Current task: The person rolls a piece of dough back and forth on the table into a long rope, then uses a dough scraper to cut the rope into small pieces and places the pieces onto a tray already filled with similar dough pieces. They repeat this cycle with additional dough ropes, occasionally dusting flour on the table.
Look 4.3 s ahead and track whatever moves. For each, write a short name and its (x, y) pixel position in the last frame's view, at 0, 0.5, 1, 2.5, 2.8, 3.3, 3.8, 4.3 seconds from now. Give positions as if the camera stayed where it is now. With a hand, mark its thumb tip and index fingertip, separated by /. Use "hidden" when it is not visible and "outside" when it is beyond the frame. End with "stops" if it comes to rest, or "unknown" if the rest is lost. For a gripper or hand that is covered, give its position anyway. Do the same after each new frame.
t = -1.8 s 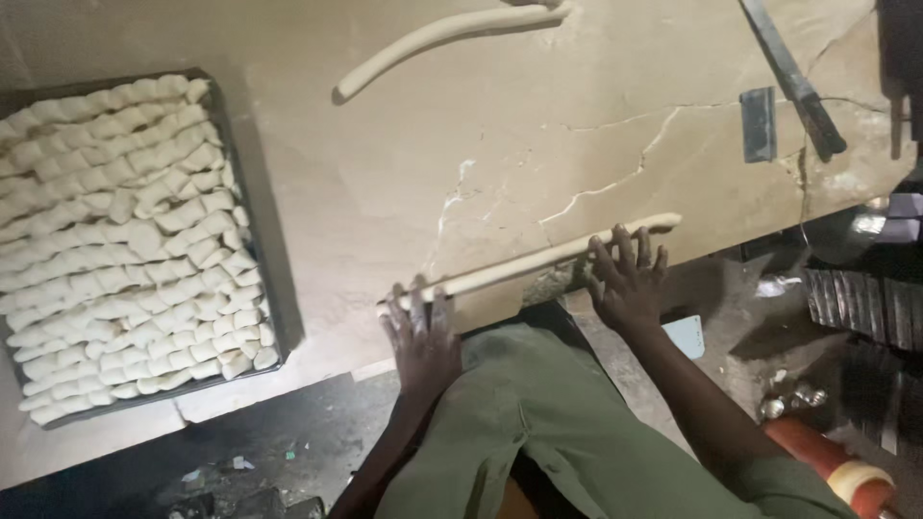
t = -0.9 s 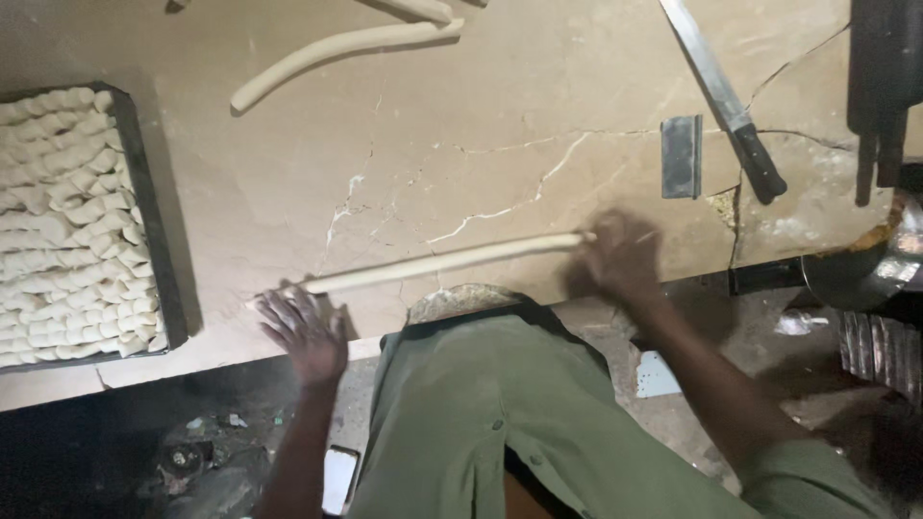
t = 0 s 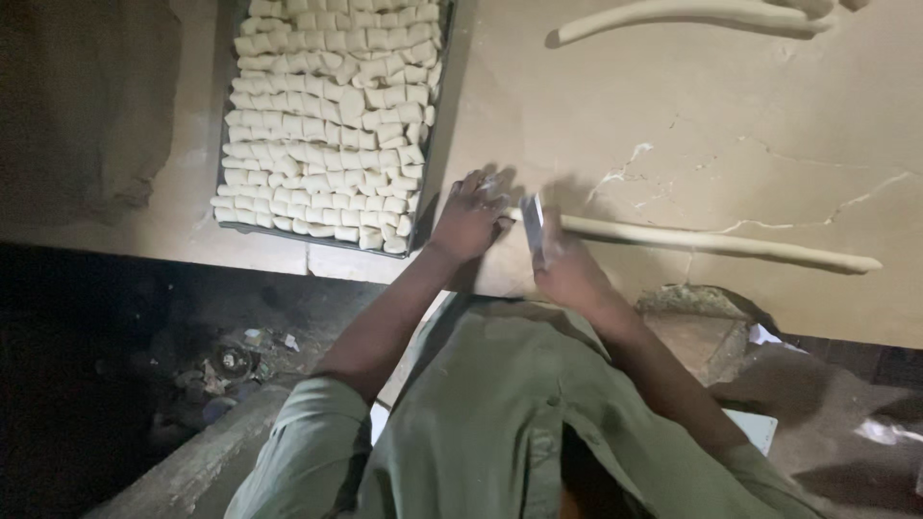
metal dough scraper: (534, 228) (568, 218) (617, 226) (735, 254) (755, 255) (825, 266) (849, 269) (878, 273)
dough rope: (675, 239) (671, 244) (680, 243) (671, 240) (663, 239) (659, 239) (647, 238) (651, 238)
left hand: (503, 224)/(506, 200) (527, 229)/(541, 198) (563, 233)/(576, 204) (693, 260)/(708, 221) (712, 262)/(717, 234) (757, 270)/(760, 247) (794, 277)/(803, 251) (840, 287)/(856, 260)
right hand: (535, 254)/(547, 210) (564, 244)/(584, 200) (604, 246)/(641, 205) (725, 282)/(741, 232) (750, 278)/(773, 244) (795, 288)/(852, 246) (827, 301)/(867, 256) (848, 300)/(887, 266)

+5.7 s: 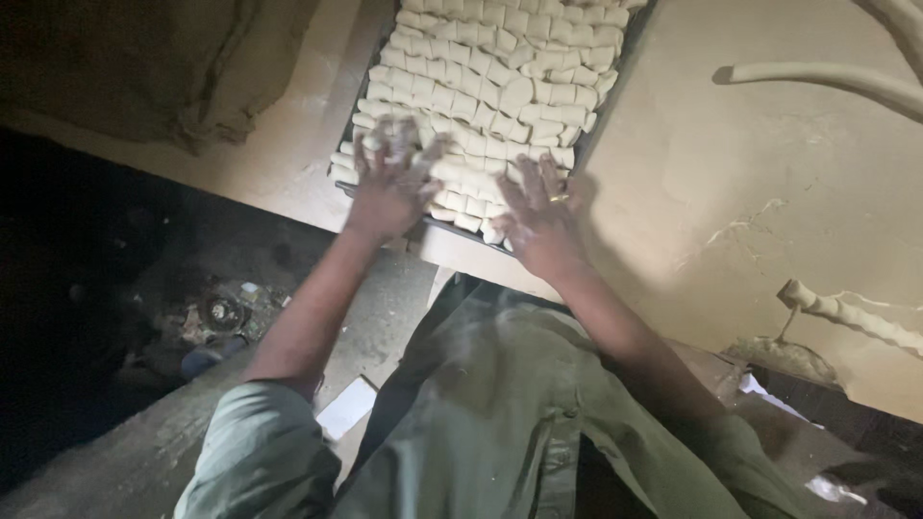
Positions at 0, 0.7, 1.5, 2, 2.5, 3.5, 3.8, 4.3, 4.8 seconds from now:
dough rope: (858, 319) (858, 319) (735, 267) hidden hidden hidden hidden hidden hidden
dough rope: (834, 76) (834, 76) (834, 76) (834, 76) (830, 100) (759, 261) (762, 232) (747, 269) (741, 276)
left hand: (451, 189)/(449, 137) (507, 195)/(491, 141) (711, 273)/(723, 244) (444, 198)/(423, 154) (557, 92)/(546, 25) (787, 265)/(812, 215) (754, 200)/(767, 150) (701, 245)/(706, 200) (678, 272)/(684, 228)
right hand: (507, 224)/(508, 179) (599, 275)/(613, 241) (753, 277)/(753, 262) (558, 221)/(554, 201) (836, 76)/(872, 40) (778, 245)/(817, 201) (830, 215)/(857, 189) (815, 284)/(835, 259) (811, 323)/(845, 286)

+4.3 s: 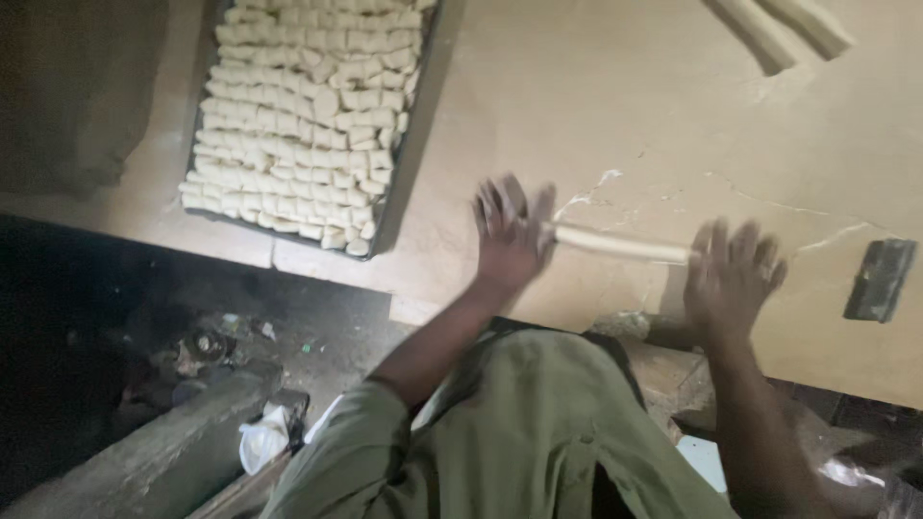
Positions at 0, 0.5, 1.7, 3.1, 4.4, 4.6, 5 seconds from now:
metal dough scraper: (880, 280) (880, 280) (535, 243) (619, 252) (740, 281) (744, 276) (801, 291)
left hand: (559, 227)/(549, 181) (545, 257)/(536, 212) (499, 239)/(503, 214) (586, 264)/(594, 234) (680, 282)/(687, 254) (699, 287)/(706, 260) (723, 294)/(738, 258)
right hand: (695, 253)/(719, 224) (696, 294)/(725, 251) (533, 268)/(552, 225) (621, 271)/(638, 246) (722, 299)/(764, 260) (728, 301)/(743, 275) (774, 308)/(813, 276)

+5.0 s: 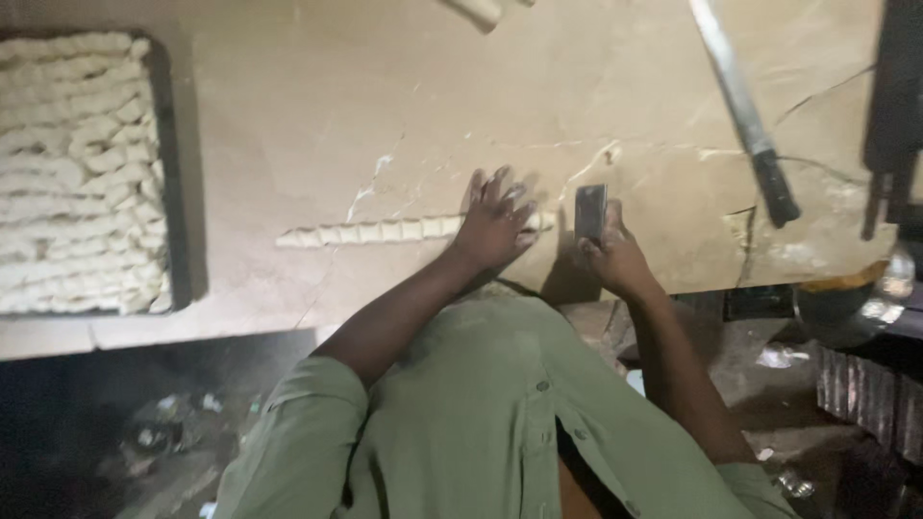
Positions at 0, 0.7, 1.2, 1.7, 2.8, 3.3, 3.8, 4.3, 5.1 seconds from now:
dough rope: (418, 229) (405, 227) (405, 227) (405, 227) (293, 233) (70, 300) hidden hidden hidden
left hand: (535, 240)/(536, 203) (527, 234)/(525, 195) (613, 152)/(617, 147) (523, 106)/(524, 67) (309, 242)/(305, 214) (120, 308)/(86, 269) (253, 285)/(224, 244) (526, 228)/(533, 204) (116, 186)/(83, 152)
right hand: (582, 238)/(603, 200) (638, 172)/(637, 154) (629, 166)/(634, 135) (580, 126)/(587, 90) (338, 236)/(337, 208) (198, 327)/(175, 287) (332, 299)/(324, 265) (527, 246)/(540, 209) (210, 193)/(182, 157)

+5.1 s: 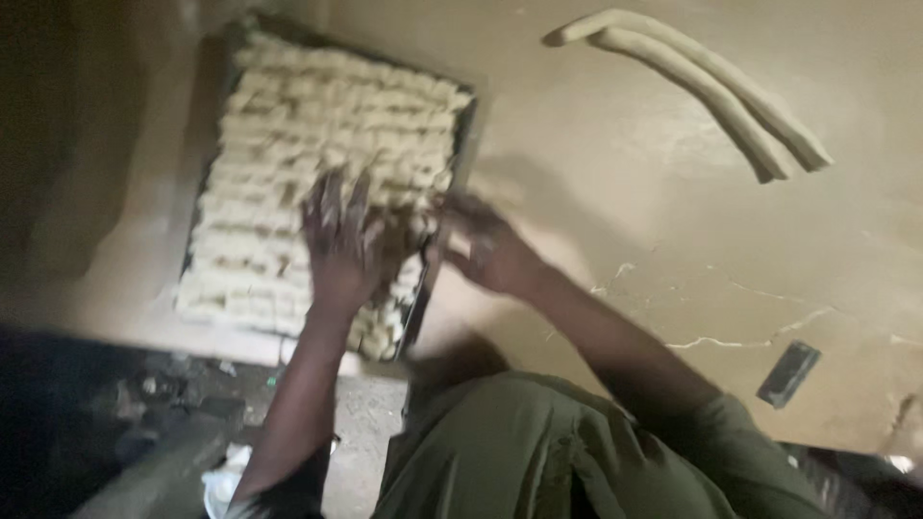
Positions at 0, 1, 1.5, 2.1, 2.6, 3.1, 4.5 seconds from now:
metal dough scraper: (789, 375) (789, 375) (789, 375) (789, 375) (789, 375) (789, 375) (521, 319)
dough rope: (699, 87) (699, 87) (574, 243) (590, 317) (602, 335) (583, 251) (606, 319)
left hand: (378, 225)/(359, 183) (567, 346)/(576, 307) (649, 222)/(642, 175) (601, 353)/(619, 317) (554, 367)/(572, 325) (565, 210)/(557, 161) (489, 319)/(490, 293)
right hand: (448, 246)/(440, 207) (652, 369)/(669, 339) (713, 207)/(748, 169) (605, 338)/(626, 302) (657, 368)/(690, 344) (748, 243)/(779, 216) (518, 349)/(533, 301)

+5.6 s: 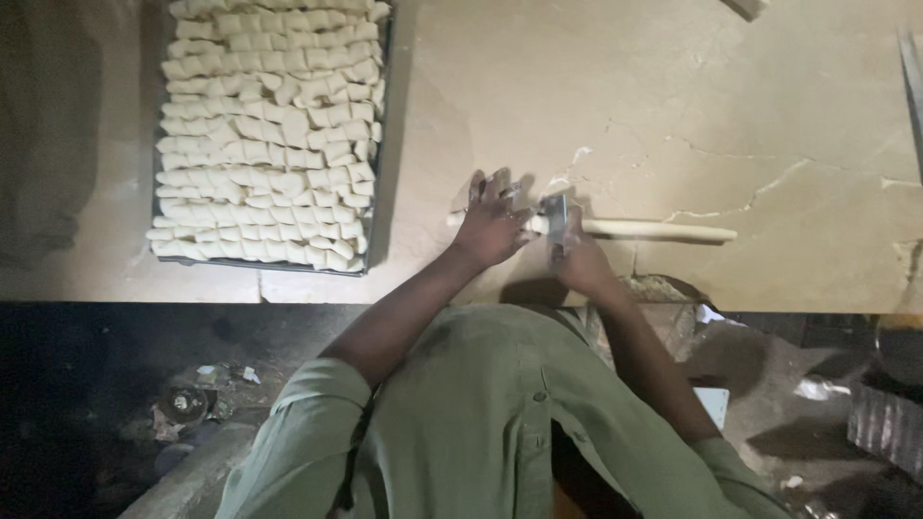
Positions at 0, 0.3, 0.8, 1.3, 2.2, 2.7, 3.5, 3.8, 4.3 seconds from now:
metal dough scraper: (557, 223) (591, 224) (632, 227) (681, 231) (757, 231) (759, 243) stops
dough rope: (593, 228) (588, 228) (583, 228) (570, 226) (562, 223) (574, 223) (472, 142) (306, 29) (304, 36)
left hand: (528, 243)/(530, 210) (552, 239)/(554, 210) (584, 240)/(588, 215) (619, 244)/(621, 219) (681, 249)/(687, 215) (587, 219)/(584, 178) (449, 156)/(453, 124) (297, 67)/(283, 8) (294, 71)/(263, 3)
right hand: (567, 246)/(575, 220) (590, 249)/(600, 203) (622, 248)/(634, 215) (662, 247)/(680, 215) (730, 249)/(759, 221) (676, 247)/(673, 221) (491, 160)/(499, 135) (347, 58)/(347, 6) (415, 101)/(428, 72)

